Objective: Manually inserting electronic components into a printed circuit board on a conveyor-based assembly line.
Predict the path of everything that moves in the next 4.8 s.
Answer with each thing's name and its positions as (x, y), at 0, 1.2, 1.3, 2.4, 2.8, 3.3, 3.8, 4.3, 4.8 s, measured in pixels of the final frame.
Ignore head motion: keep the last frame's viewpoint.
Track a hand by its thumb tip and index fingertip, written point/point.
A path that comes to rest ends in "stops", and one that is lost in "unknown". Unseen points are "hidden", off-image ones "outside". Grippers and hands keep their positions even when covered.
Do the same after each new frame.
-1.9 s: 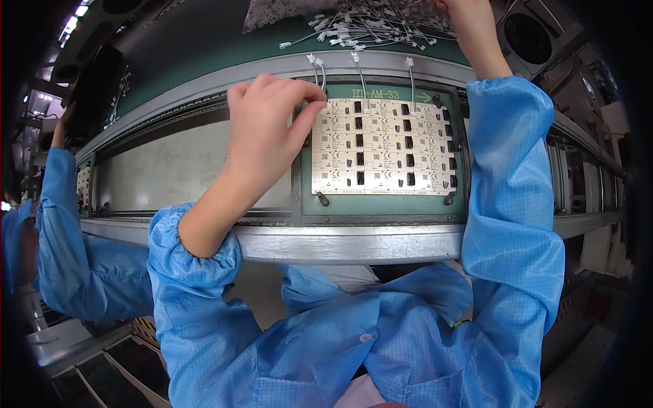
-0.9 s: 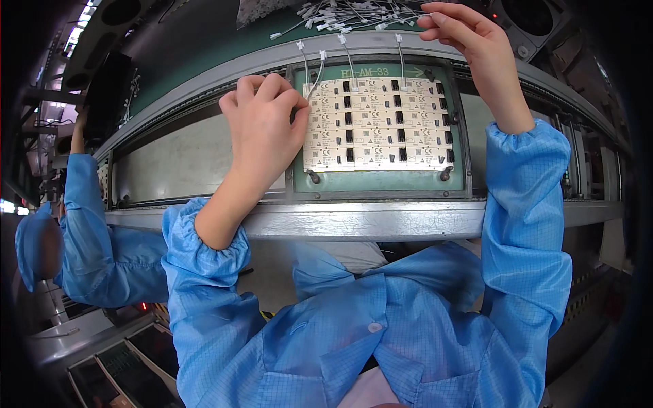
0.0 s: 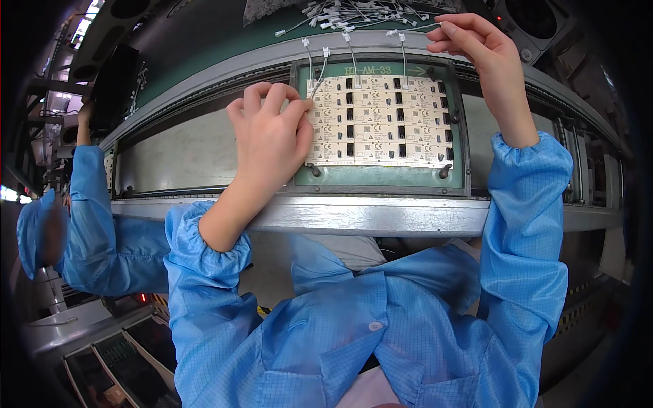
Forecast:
grey wire with white connectors: (414, 29) (377, 51) (372, 52) (359, 69) (364, 68) stops
grey wire with white connectors: hidden hidden hidden (267, 16) (298, 75) (310, 81) stops
grey wire with white connectors: hidden hidden hidden hidden hidden hidden outside outside (442, 66)
left hand: (303, 120)/(307, 108) (310, 22)/(313, 12) (312, 18)/(315, 7) (259, 22)/(260, 14) (294, 105)/(299, 90) (308, 120)/(308, 116) (310, 121)/(310, 117) (315, 107)/(316, 101) (318, 15)/(328, 8)
right hand: (452, 26)/(437, 20) (391, 65)/(390, 56) (387, 71)/(386, 62) (376, 108)/(371, 104) (382, 35)/(378, 28) (375, 20)/(370, 15) outside outside (453, 84)/(445, 72)

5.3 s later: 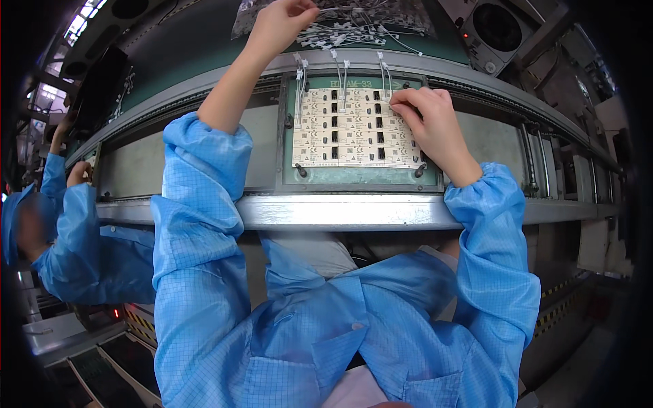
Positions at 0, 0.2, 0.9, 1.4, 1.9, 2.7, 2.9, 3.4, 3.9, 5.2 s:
grey wire with white connectors: (389, 83) (388, 84) (386, 84) (413, 86) stops
grey wire with white connectors: (333, 9) (325, 22) (289, 96) (295, 106) (300, 107) (297, 109) (298, 110) (298, 111) (326, 110) (326, 110)
grey wire with white connectors: (405, 45) (405, 45) (405, 45) (402, 43) (403, 34) (401, 30) (402, 31) (398, 31) (363, 69) (372, 90)
left hand: (312, 13)/(310, 13) (305, 9)/(309, 10) (292, 113)/(289, 104) (298, 140)/(297, 133) (290, 139)/(290, 133) (294, 142)/(293, 138) (296, 143)/(296, 139) (286, 150)/(297, 143) (293, 43)/(299, 34) (344, 32)/(340, 28)
right hand: (395, 110)/(395, 105) (395, 110)/(395, 105) (402, 104)/(400, 100) (423, 47)/(427, 44) (427, 37)/(430, 36) (424, 33)/(427, 31) (426, 35)/(429, 33) (421, 37)/(417, 29) (383, 96)/(380, 88) (387, 119)/(387, 116)

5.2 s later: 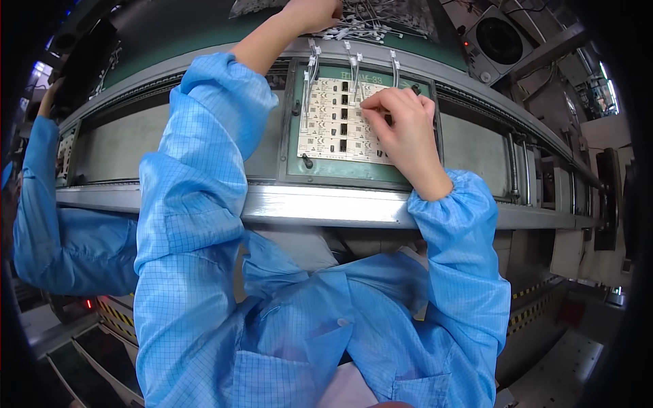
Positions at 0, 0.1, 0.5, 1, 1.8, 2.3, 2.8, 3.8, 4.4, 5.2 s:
grey wire with white connectors: hidden hidden hidden hidden hidden (311, 83) (312, 109) (307, 109) (310, 111) (314, 115)
grey wire with white connectors: hidden hidden hidden hidden (412, 10) (438, 40) (433, 51) (440, 55) (403, 41) (422, 87)
left hand: (336, 20)/(332, 16) (341, 23)/(339, 18) (353, 11)/(353, 6) (309, 9)/(314, 6) outside (291, 86)/(302, 80) (298, 146)/(303, 142) (293, 145)/(300, 142) (351, 93)/(354, 73) (362, 63)/(376, 52)
right hand: (369, 111)/(369, 109) (364, 115)/(366, 113) (365, 121)/(367, 120) (376, 120)/(365, 112) (441, 20)/(441, 19) (456, 43)/(452, 38) (450, 48)/(449, 50) (455, 42)/(452, 42) (446, 42)/(433, 33) (437, 100)/(431, 92)

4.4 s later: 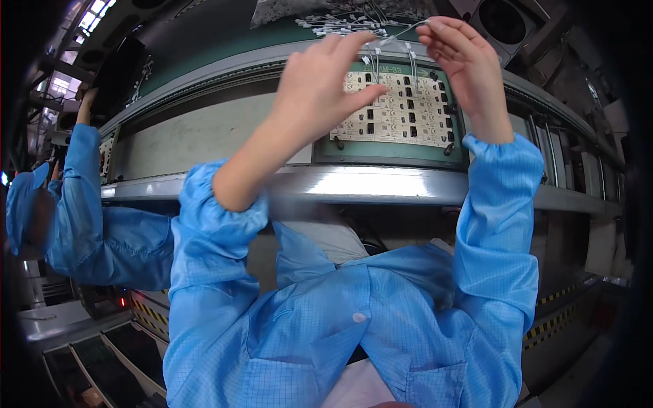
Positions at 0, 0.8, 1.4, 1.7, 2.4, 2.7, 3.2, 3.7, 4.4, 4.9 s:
grey wire with white connectors: (405, 31) (430, 70) (422, 88) (423, 84) stops
grey wire with white connectors: hidden (373, 28) (373, 71) (367, 61) (387, 84) (385, 84) (387, 91) stops
grey wire with white connectors: hidden hidden hidden hidden hidden hidden hidden (447, 58) (428, 96) (428, 98)
left hand: (366, 82)/(367, 65) (368, 52)/(381, 43) (379, 74)/(380, 69) (368, 65)/(363, 62) (382, 117)/(385, 111) (375, 117)/(375, 113) (371, 119)/(371, 115) (375, 95)/(373, 89) (371, 27)/(370, 24) outside
right hand: (445, 27)/(432, 20) (448, 82)/(442, 76) (429, 108)/(429, 103) (437, 112)/(432, 101) (391, 37)/(389, 33) (402, 16)/(404, 18) (444, 10)/(440, 13) (462, 80)/(454, 66) (432, 123)/(434, 118) (446, 137)/(434, 127)

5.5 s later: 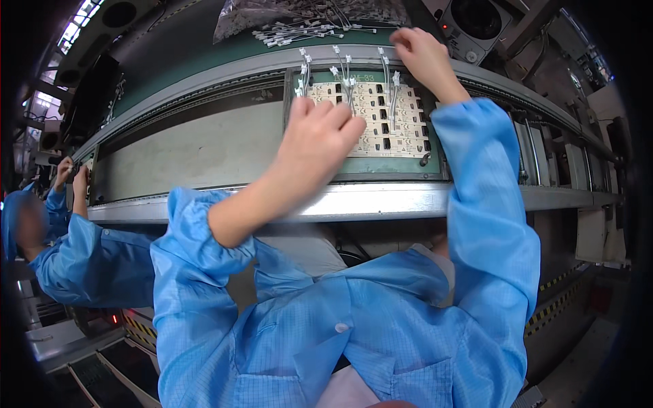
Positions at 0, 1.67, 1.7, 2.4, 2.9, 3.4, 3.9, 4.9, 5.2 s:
grey wire with white connectors: (385, 68) (385, 68) (385, 68) (385, 68) (422, 70) (410, 69) (399, 69) (405, 75) (406, 73)
left hand: (345, 133)/(352, 127) (354, 150)/(352, 134) (354, 141)/(353, 124) (360, 111)/(358, 104) (400, 83)/(388, 67) (389, 84)/(390, 70) (385, 84)/(382, 63) (390, 79)/(402, 73) (393, 79)/(397, 69)
right hand: (396, 45)/(392, 42) (415, 142)/(413, 134) (415, 144)/(413, 136) (418, 151)/(415, 146) (433, 80)/(423, 66) (403, 58)/(384, 45) (409, 66)/(401, 61) (423, 73)/(413, 68) (431, 79)/(413, 72)

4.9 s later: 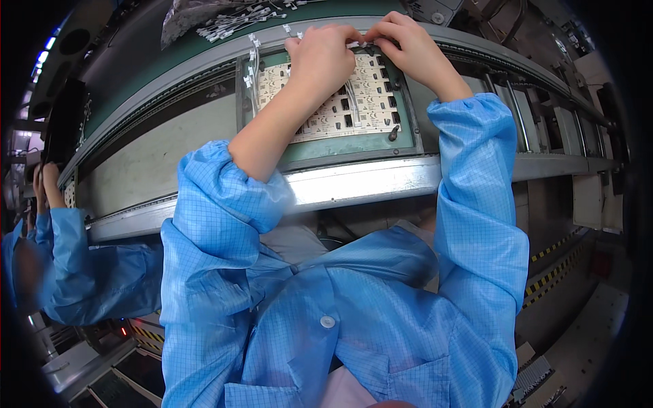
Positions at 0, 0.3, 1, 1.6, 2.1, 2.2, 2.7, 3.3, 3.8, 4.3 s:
grey wire with white connectors: hidden hidden (301, 46) (316, 37) (326, 44) (324, 46) (321, 51) hidden hidden hidden
grey wire with white connectors: hidden hidden hidden hidden hidden hidden (269, 53) (275, 47) (281, 52) (291, 49)
left hand: (343, 52)/(356, 44) (347, 51)/(351, 40) (295, 40)/(278, 31) (303, 46)/(314, 32) (304, 50)/(319, 44) (303, 49)/(318, 43) (255, 46)/(244, 37) (261, 58)/(270, 36) (276, 58)/(278, 48) (279, 52)/(279, 47)
right hand: (381, 40)/(369, 37) (391, 46)/(370, 41) (382, 25)/(355, 13) (337, 30)/(326, 27) (339, 37)/(331, 34) (339, 37)/(332, 35) (327, 32)/(321, 29) (296, 37)/(279, 33) (298, 48)/(297, 41) (314, 49)/(299, 20)

